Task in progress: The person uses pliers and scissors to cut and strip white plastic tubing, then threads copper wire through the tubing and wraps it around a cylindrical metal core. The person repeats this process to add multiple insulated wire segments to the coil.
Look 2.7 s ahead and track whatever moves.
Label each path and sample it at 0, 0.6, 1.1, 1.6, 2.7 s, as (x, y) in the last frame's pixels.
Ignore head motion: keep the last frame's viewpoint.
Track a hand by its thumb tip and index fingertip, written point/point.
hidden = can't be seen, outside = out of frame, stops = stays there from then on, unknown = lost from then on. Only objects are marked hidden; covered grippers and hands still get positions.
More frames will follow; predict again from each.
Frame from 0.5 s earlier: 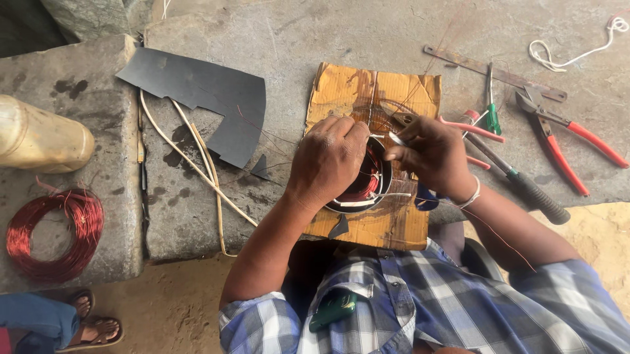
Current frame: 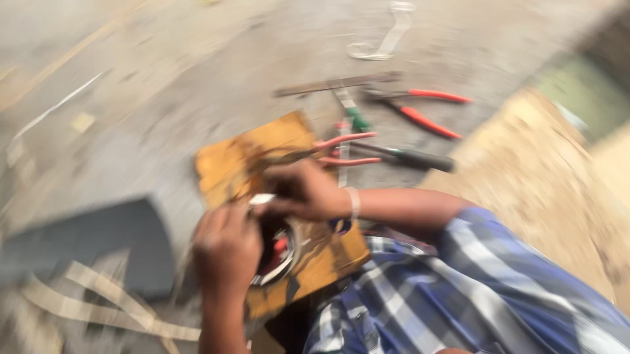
blue-handled scissors: (307, 213) (318, 206) (334, 216) (321, 223) (361, 161)
thin copper wire strand: hidden hidden (384, 223) (378, 224) (294, 147)
left hand: (252, 215)/(247, 211) (244, 210)/(239, 209) (242, 209)/(240, 213) (245, 213)/(242, 216) (269, 231)/(259, 210)
right hand: (263, 211)/(275, 194) (278, 204)/(285, 193) (295, 209)/(289, 205) (276, 210)/(258, 204) (341, 194)/(335, 194)

